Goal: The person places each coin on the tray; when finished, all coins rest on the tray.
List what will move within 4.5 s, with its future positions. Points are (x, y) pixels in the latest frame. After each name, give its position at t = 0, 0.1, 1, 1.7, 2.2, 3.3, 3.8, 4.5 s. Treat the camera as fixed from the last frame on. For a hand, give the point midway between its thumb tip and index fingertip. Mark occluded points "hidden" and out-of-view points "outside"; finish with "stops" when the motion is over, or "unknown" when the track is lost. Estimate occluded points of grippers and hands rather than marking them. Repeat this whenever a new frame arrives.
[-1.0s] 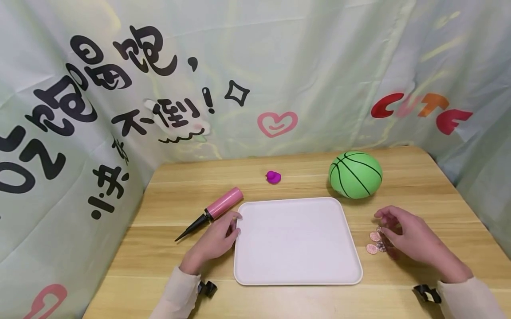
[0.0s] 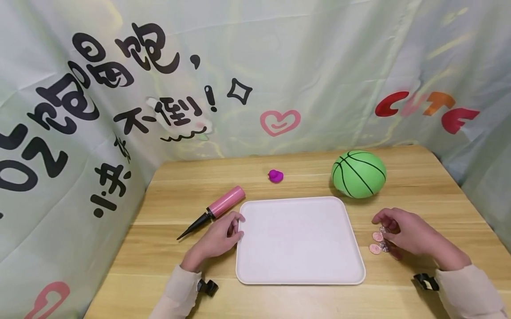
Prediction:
silver coin: (384, 230) (384, 231) (387, 231) (380, 226) (354, 218) (304, 211) (287, 212) (276, 219)
right hand: (385, 230) (385, 230) (384, 234) (379, 226) (355, 217) (305, 215) (289, 215) (276, 215)

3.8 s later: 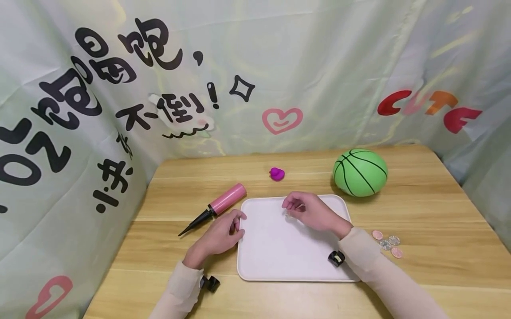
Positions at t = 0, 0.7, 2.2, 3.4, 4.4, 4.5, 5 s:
silver coin: (288, 210) (277, 217) stops
right hand: (291, 212) (277, 213) (308, 205) (357, 208) (375, 229) stops

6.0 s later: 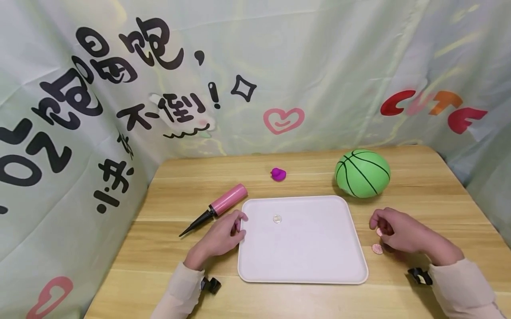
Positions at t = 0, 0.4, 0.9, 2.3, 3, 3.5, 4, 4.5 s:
pink coin: (379, 232) (379, 232) (374, 230) (307, 211) (287, 213) (287, 216) stops
right hand: (383, 235) (383, 238) (376, 232) (311, 215) (291, 215) stops

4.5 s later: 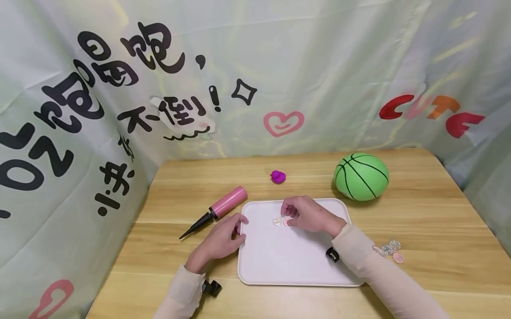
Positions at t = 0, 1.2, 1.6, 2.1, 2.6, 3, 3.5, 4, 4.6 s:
right hand: (290, 221) (311, 218) (325, 219) (351, 223) (377, 224) (391, 233) (398, 241) stops

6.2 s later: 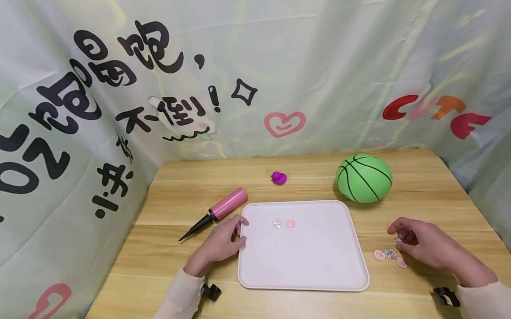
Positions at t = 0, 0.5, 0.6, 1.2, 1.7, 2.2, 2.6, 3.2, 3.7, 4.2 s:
silver coin: (398, 241) (398, 242) (398, 241) (398, 243) (398, 244) (386, 240) (365, 231) (334, 219) (311, 217) (302, 220)
right hand: (400, 239) (398, 237) (398, 237) (398, 240) (397, 243) (385, 241) (365, 232) (336, 220) (313, 217) (301, 220)

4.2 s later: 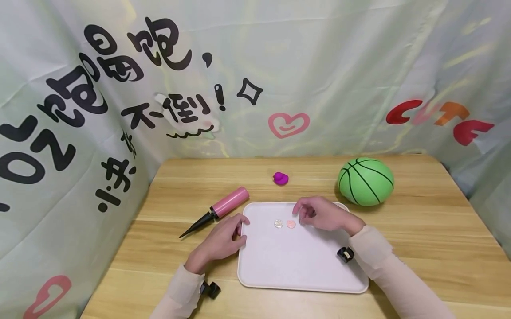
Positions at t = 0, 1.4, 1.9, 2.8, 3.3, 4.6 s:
right hand: (303, 220) (305, 223) (312, 221) (342, 226) (357, 234) (378, 257)

